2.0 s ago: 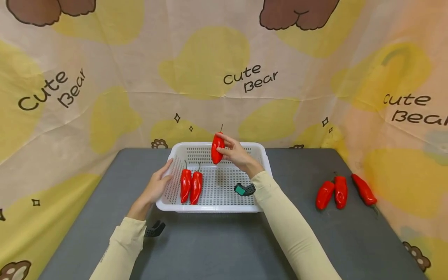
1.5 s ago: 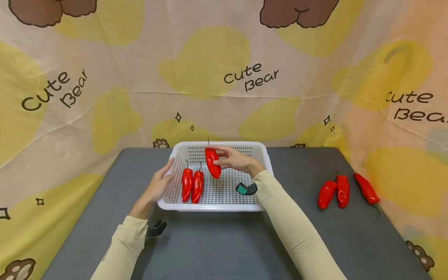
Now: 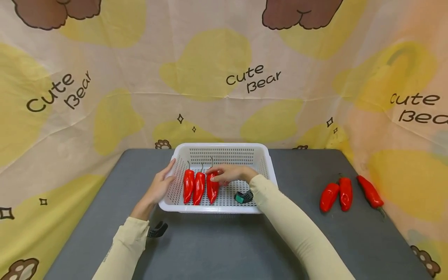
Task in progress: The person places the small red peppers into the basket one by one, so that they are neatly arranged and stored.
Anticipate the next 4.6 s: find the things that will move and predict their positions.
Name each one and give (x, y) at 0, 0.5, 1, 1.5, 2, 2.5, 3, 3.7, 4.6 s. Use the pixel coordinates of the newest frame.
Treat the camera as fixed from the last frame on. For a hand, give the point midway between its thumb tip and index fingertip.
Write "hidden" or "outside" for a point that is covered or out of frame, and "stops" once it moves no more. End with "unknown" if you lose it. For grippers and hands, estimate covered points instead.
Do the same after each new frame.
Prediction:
right hand: (205, 179) (205, 182) (204, 183) (206, 181) (207, 181) (208, 183) (208, 180) (209, 173) (217, 152)

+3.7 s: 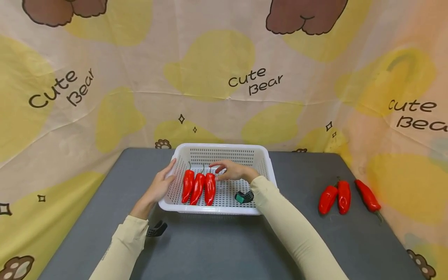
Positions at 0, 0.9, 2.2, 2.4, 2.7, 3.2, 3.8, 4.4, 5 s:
right hand: (209, 174) (218, 153) (275, 165) (285, 170) (299, 178) (322, 192) (324, 197) (316, 196) (312, 196)

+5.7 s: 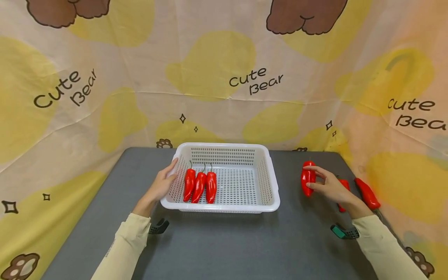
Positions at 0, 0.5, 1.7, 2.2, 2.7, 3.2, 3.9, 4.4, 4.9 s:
small red pepper: (308, 179) (294, 165) (241, 135) (230, 139) (225, 149) (224, 155) (222, 164) (222, 174) (223, 183)
right hand: (304, 176) (290, 164) (239, 132) (227, 136) (220, 146) (219, 152) (216, 161) (216, 170) (216, 178)

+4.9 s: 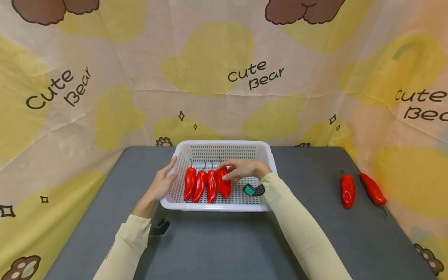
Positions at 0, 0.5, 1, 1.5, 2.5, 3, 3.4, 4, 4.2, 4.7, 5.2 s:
right hand: (216, 176) (217, 180) (216, 179) (217, 178) (221, 161) (223, 154) (252, 152) (294, 161) (303, 167) (324, 175) (340, 183)

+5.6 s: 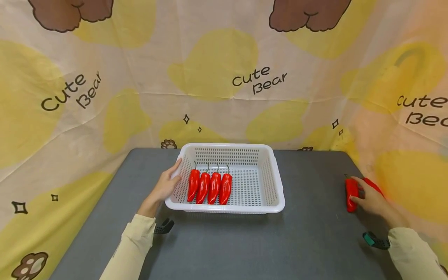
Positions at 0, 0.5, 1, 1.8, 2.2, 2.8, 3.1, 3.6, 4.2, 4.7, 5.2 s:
small red pepper: (351, 194) (355, 196) (355, 191) (340, 178) (335, 175) (324, 171) (319, 169) (306, 168) (292, 166) (269, 167) (246, 173)
right hand: (348, 189) (349, 189) (346, 185) (336, 174) (331, 170) (323, 166) (317, 164) (303, 163) (290, 161) (267, 162) (243, 170)

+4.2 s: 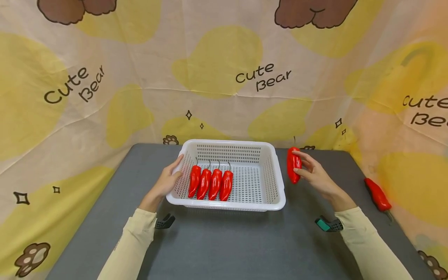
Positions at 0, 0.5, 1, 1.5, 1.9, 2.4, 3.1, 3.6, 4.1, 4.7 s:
small red pepper: (294, 165) (271, 165) (247, 171) (241, 181) (241, 186) stops
right hand: (292, 160) (269, 161) (244, 168) (236, 180) (235, 186) (235, 189) (233, 187) (234, 183) (242, 170) (264, 166)

